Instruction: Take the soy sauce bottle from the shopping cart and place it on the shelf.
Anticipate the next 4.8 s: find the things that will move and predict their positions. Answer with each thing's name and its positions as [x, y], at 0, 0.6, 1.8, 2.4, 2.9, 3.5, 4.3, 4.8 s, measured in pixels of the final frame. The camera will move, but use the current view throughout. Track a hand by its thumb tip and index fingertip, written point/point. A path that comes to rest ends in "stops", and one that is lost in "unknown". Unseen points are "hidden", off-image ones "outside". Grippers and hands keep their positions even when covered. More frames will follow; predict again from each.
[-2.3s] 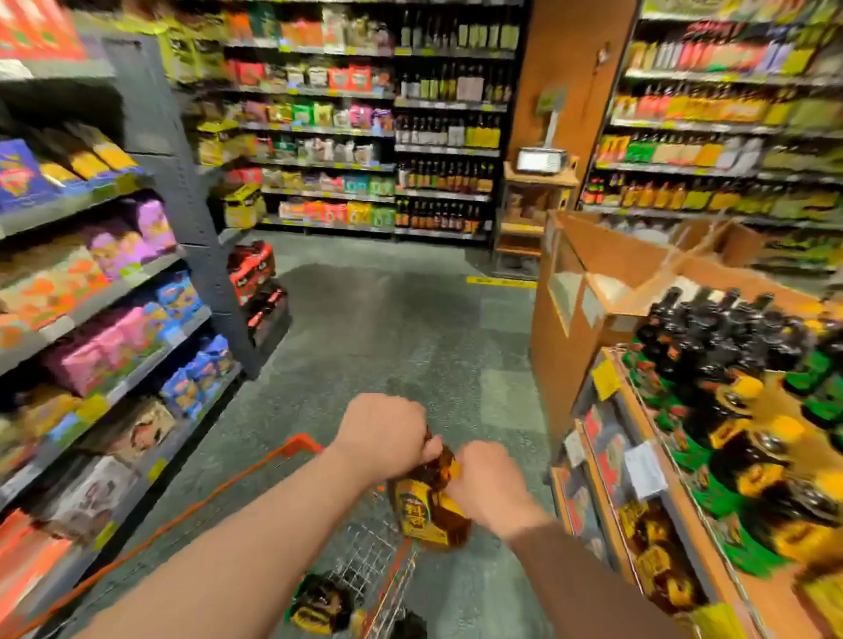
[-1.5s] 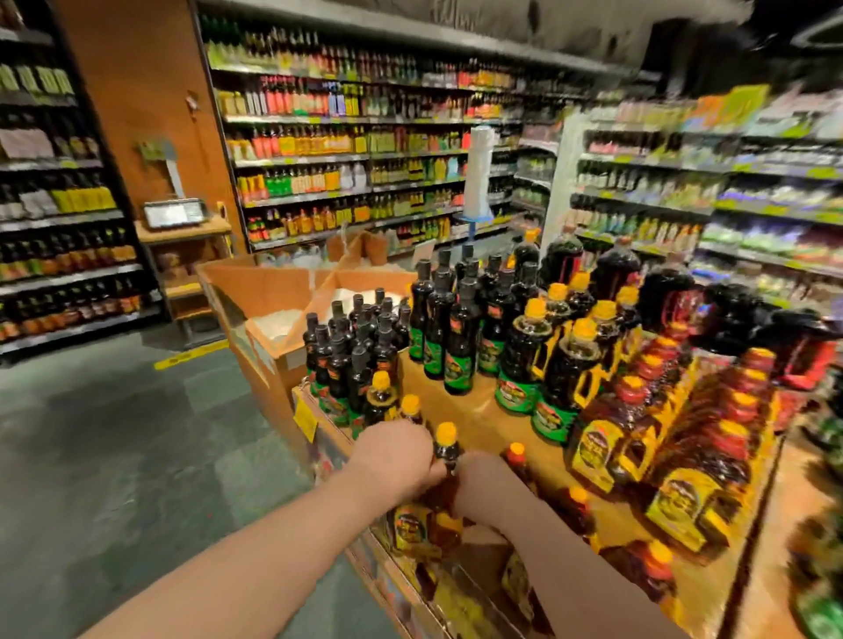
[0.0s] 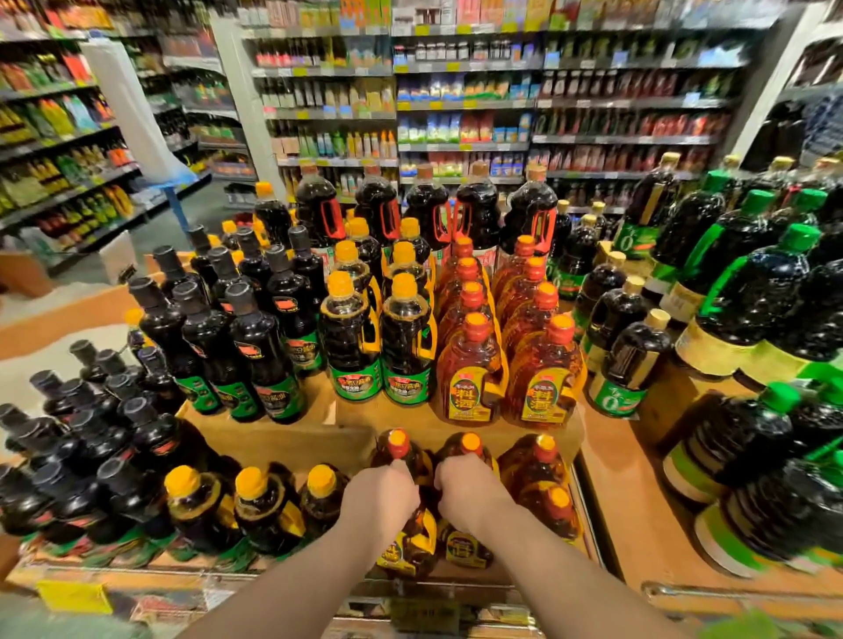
amber cooking wine bottle with yellow label: [408, 540] [405, 546] [406, 540] [460, 512] stops
left hand: [411, 475]/[391, 471] [413, 518]/[405, 467] [417, 519]/[397, 482] outside unknown
right hand: [455, 489]/[444, 482] [447, 495]/[441, 498] [439, 483]/[430, 479] outside unknown

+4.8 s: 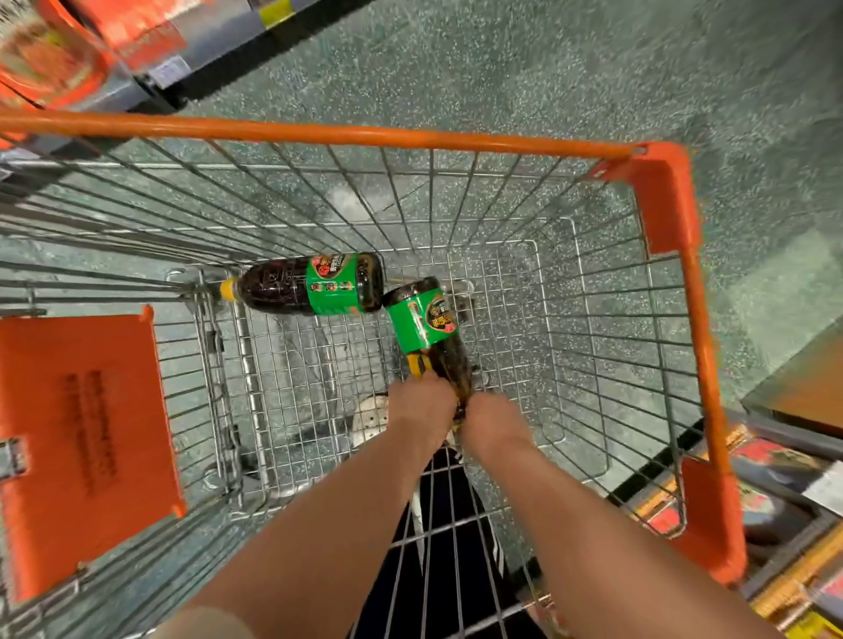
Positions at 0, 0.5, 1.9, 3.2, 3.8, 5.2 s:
soy sauce bottle with green label and yellow cap: [431, 337] [436, 378] hidden hidden outside hidden
left hand: [430, 397]/[434, 390] [471, 397]/[462, 383] unknown
right hand: [477, 421]/[471, 421] [509, 381]/[507, 380] unknown

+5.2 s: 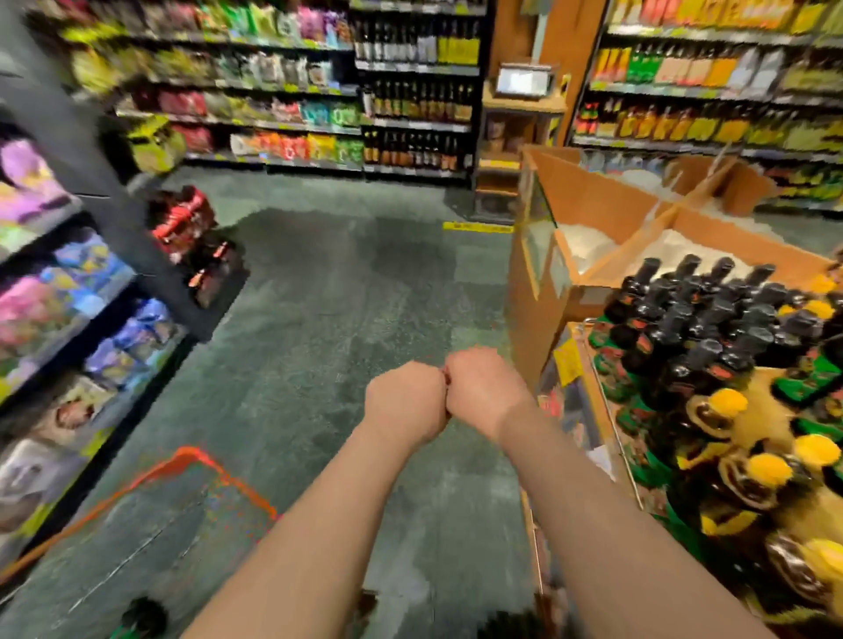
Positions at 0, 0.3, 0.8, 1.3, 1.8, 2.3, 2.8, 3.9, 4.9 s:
soy sauce bottle with green label and yellow cap: [140, 619] [140, 619] [140, 619] [140, 619] outside outside hidden [320, 422] outside
left hand: [437, 391]/[437, 389] [199, 533]/[208, 523] outside outside outside outside outside [276, 334]/[200, 316] outside
right hand: [457, 379]/[453, 378] [226, 509]/[226, 503] outside outside outside outside outside [210, 393]/[229, 363] outside

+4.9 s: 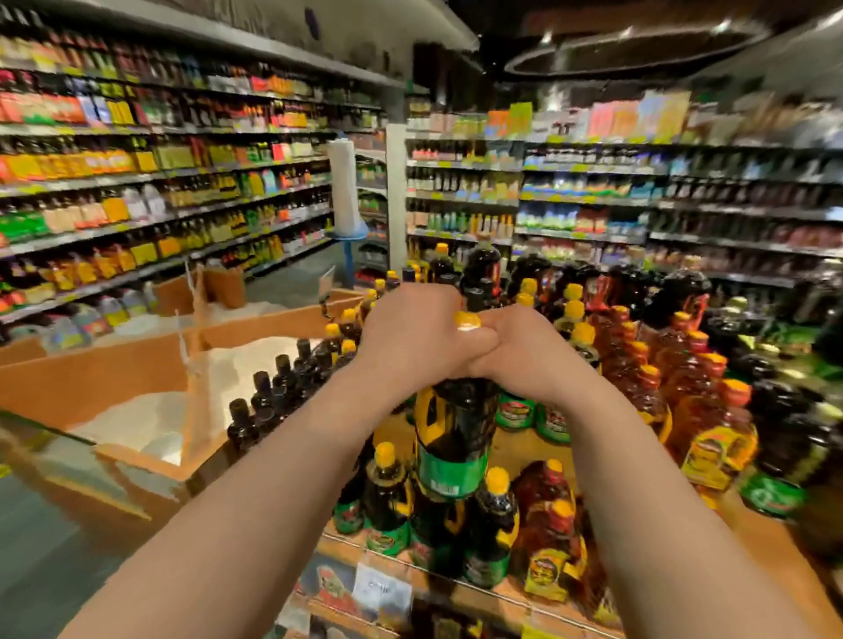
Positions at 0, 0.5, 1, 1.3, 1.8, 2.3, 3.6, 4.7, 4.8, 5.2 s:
soy sauce bottle with green label and yellow cap: [411, 481] [411, 481] [411, 481] [411, 481] [411, 481] [411, 481] [421, 447] [406, 398] [407, 406] [415, 426]
soy sauce bottle with green label and yellow cap: [454, 428] [485, 389] [474, 411] [470, 415] [468, 431] [472, 459] [465, 442] [449, 425] [449, 425] [459, 435]
left hand: [490, 323]/[442, 330] [511, 335]/[481, 334] [498, 371]/[475, 369] [493, 371]/[473, 370] [500, 397]/[480, 388] [487, 434]/[476, 428] [433, 415]/[418, 408] [415, 361]/[438, 361] [412, 371]/[435, 373] unknown
right hand: [438, 365]/[488, 366] [478, 353]/[510, 351] [469, 386]/[486, 391] [473, 390]/[482, 392] [475, 412]/[486, 414] [464, 451]/[477, 446] [439, 413]/[442, 410] [394, 394]/[404, 358] [393, 404]/[405, 367] [468, 425]/[463, 413]

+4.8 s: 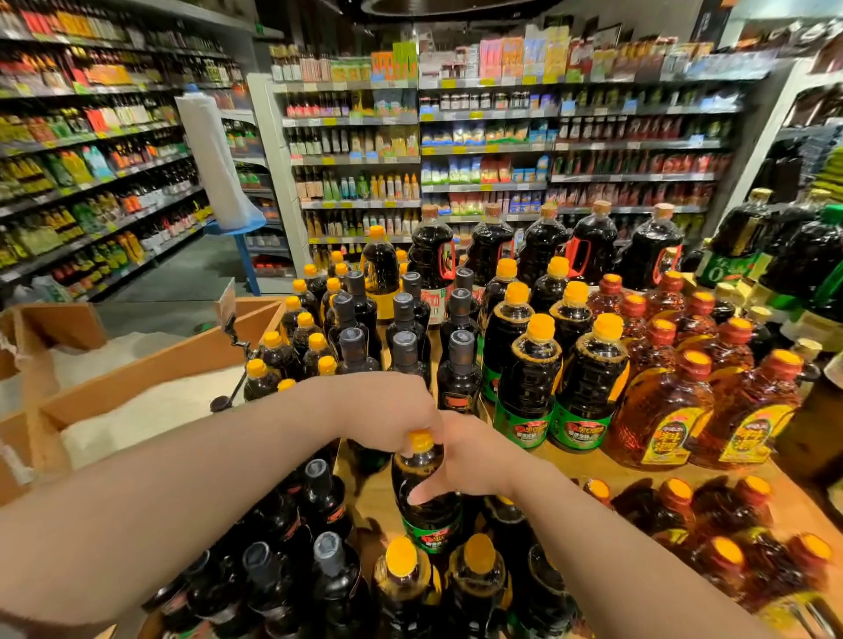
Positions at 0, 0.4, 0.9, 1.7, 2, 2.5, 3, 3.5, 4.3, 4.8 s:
soy sauce bottle with green label and yellow cap: [425, 494] [433, 511] [441, 528] [435, 523] [437, 519] [434, 516] stops
soy sauce bottle with green label and yellow cap: [504, 520] [507, 515] [509, 515] [520, 491] [532, 456] [546, 425] [548, 456] [538, 474] [501, 540] [507, 526]
right hand: [406, 499]/[398, 428] [497, 479]/[481, 459] [504, 501]/[498, 474] [510, 445]/[516, 420] [511, 391]/[547, 393] [534, 321]/[574, 346] [544, 396]/[538, 368] [523, 406]/[547, 395] [500, 487]/[501, 479] [582, 477]/[576, 458]

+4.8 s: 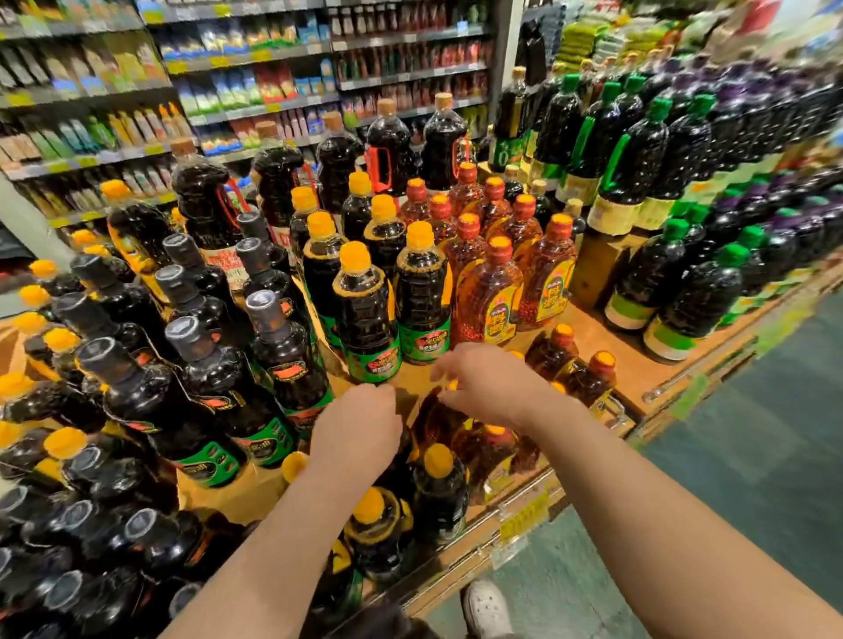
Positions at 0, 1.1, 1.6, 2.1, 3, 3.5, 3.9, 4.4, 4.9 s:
amber cooking wine bottle with yellow label: [487, 458] [573, 436] [645, 359] [645, 359] [645, 359] [645, 359] [645, 359] [558, 421] [562, 432]
amber cooking wine bottle with yellow label: [537, 428] [537, 428] [552, 434] stops
amber cooking wine bottle with yellow label: [589, 382] [656, 381] [638, 376] [662, 374] [657, 350] stops
amber cooking wine bottle with yellow label: [509, 378] [509, 378] [509, 378] [509, 378] [535, 381] [566, 362] [570, 358] [563, 352] [563, 352]
amber cooking wine bottle with yellow label: [551, 353] [551, 353] [551, 353] [551, 353] [575, 358] [596, 345] [602, 340] stops
amber cooking wine bottle with yellow label: [441, 411] [441, 411] [441, 411] [441, 411] [441, 411] [441, 411] [441, 411] [454, 405] [475, 407]
left hand: [396, 405]/[388, 399] [526, 429]/[494, 408] [566, 400]/[544, 382] [576, 402]/[553, 377] [526, 364]/[504, 363] [549, 354]/[538, 359] [549, 347]/[524, 350] [506, 436]/[479, 424] [530, 432]/[510, 422]
right hand: [436, 390]/[427, 374] [584, 376]/[561, 354] [600, 376]/[582, 352] [626, 372]/[608, 358] [561, 339]/[555, 327] [588, 337]/[580, 326] [589, 321]/[577, 319] [473, 389]/[453, 378] [493, 402]/[480, 387]

